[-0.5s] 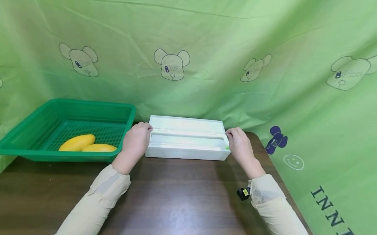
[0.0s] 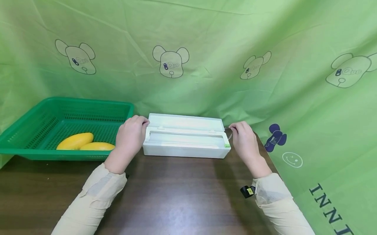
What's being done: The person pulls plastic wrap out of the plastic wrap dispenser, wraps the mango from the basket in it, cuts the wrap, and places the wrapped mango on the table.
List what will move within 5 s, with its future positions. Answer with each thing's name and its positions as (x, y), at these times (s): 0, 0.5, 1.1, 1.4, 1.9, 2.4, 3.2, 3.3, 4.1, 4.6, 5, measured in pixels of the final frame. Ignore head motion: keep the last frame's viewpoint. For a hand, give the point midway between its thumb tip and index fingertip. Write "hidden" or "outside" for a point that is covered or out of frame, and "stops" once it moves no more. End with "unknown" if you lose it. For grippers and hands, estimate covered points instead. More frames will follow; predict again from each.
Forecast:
clear plastic wrap sheet: (187, 133) (189, 132) (190, 136) (190, 145) (188, 162) (186, 170) (185, 172) stops
left hand: (150, 124) (147, 121) (145, 128) (143, 143) (141, 179) (146, 192) (147, 193) (147, 193) (145, 191) (146, 192) (139, 189)
right hand: (236, 127) (242, 127) (248, 135) (249, 150) (246, 176) (236, 191) (226, 195) stops

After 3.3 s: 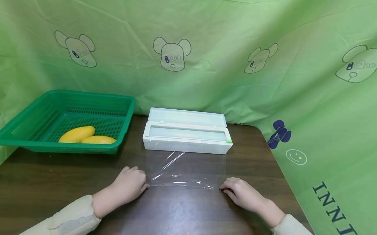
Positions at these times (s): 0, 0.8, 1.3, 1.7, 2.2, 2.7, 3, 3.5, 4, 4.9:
yellow mango: (98, 140) (98, 140) (98, 140) (98, 140) (98, 140) (98, 140) (101, 141) (102, 140) (102, 140) (103, 125)
left hand: (147, 188) (145, 186) (146, 187) (139, 184) (121, 152) (111, 139) (109, 141) (106, 141) (108, 141) (110, 123)

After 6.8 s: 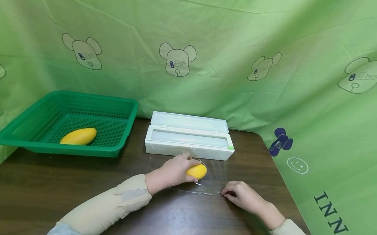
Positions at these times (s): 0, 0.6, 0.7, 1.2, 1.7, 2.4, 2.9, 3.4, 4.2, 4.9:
clear plastic wrap sheet: (191, 175) (193, 176) (193, 175) (196, 172) (196, 169) (193, 168) (186, 168) (185, 168) (187, 165) (191, 165)
left hand: (203, 174) (204, 175) (204, 175) (204, 176) (204, 176) (202, 169) (161, 178) (150, 186) (161, 172) (192, 166)
right hand: (228, 198) (227, 197) (227, 196) (231, 184) (217, 174) (203, 176) stops

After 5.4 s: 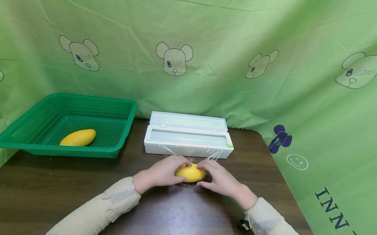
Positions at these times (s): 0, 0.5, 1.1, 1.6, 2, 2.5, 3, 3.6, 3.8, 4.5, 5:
yellow mango: (191, 173) (191, 173) (191, 168) (191, 164) (191, 164) (192, 161) (193, 161) (192, 159) (190, 157) stops
clear plastic wrap sheet: (191, 163) (191, 163) (190, 160) (190, 158) (190, 158) (190, 156) (191, 156) (190, 154) (189, 153) stops
left hand: (193, 174) (193, 175) (192, 166) (195, 166) (194, 164) (194, 159) (194, 157) (192, 154) (193, 152) (180, 154) (192, 161)
right hand: (201, 178) (200, 174) (200, 167) (201, 162) (202, 162) (203, 159) (205, 158) (210, 153) (198, 164) (198, 159) (196, 155)

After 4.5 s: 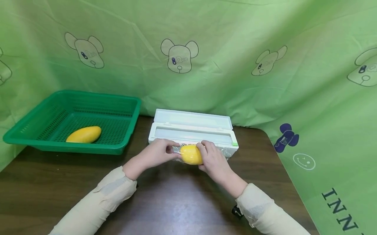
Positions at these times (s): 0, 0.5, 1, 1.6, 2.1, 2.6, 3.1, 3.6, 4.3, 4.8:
yellow mango: (194, 155) (194, 153) (195, 149) (195, 147) (196, 146) (196, 146) (197, 150) (196, 152) (195, 154) (194, 156)
left hand: (184, 152) (196, 160) (198, 150) (194, 148) (195, 151) (192, 144) (192, 149) (191, 153) (190, 155) (190, 157)
right hand: (202, 157) (201, 154) (201, 148) (205, 148) (206, 147) (207, 148) (207, 152) (207, 156) (205, 157) (204, 159)

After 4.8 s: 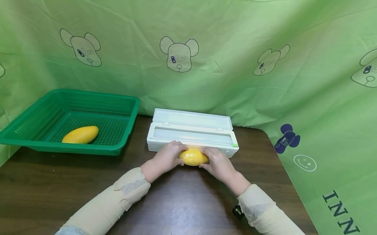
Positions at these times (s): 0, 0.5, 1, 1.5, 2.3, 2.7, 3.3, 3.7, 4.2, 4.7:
left hand: (189, 158) (189, 159) (191, 157) (195, 162) (194, 152) (195, 152) (194, 151) (189, 150) (189, 152) (188, 155)
right hand: (204, 160) (204, 161) (203, 161) (203, 156) (210, 148) (206, 159) (209, 152) (209, 153) (209, 155) (209, 158)

